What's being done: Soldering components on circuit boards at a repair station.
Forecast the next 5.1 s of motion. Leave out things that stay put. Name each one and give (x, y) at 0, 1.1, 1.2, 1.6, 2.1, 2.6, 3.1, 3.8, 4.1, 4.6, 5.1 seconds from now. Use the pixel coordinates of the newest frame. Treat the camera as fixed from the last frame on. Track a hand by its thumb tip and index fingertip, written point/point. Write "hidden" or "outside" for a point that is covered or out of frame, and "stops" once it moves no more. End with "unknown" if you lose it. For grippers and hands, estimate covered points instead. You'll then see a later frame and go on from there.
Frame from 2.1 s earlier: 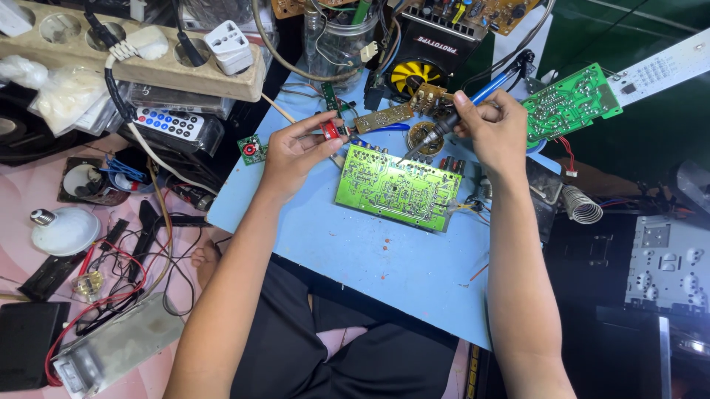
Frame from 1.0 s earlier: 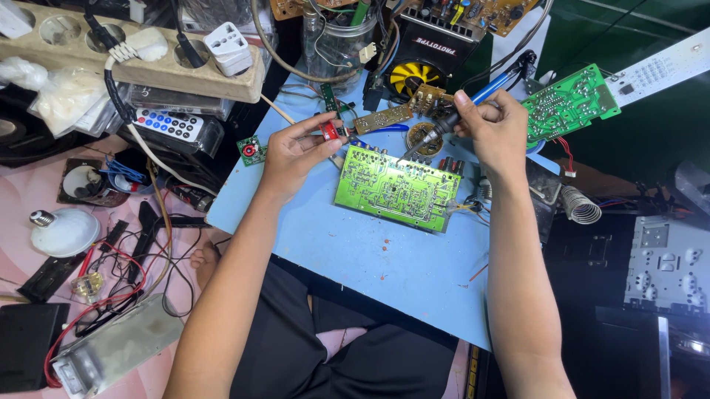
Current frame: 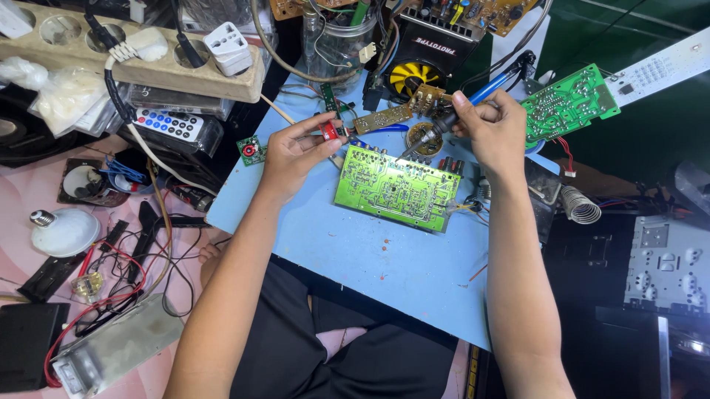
left hand: (343, 146)/(335, 114) (343, 146)/(335, 114) (343, 146)/(335, 114) (342, 146)/(334, 114) (344, 145)/(335, 115) (343, 145)/(335, 115) (337, 140)/(332, 114) (339, 145)/(333, 114) (326, 136)/(330, 110) (329, 139)/(333, 123) (308, 125)/(320, 120)
right hand: (455, 95)/(465, 103) (455, 96)/(464, 106) (455, 95)/(464, 105) (457, 94)/(465, 105) (453, 97)/(463, 104) (460, 93)/(467, 102) (461, 97)/(466, 101) (442, 107)/(448, 105) (447, 104)/(451, 106) (456, 101)/(459, 103) (460, 102)/(462, 105)

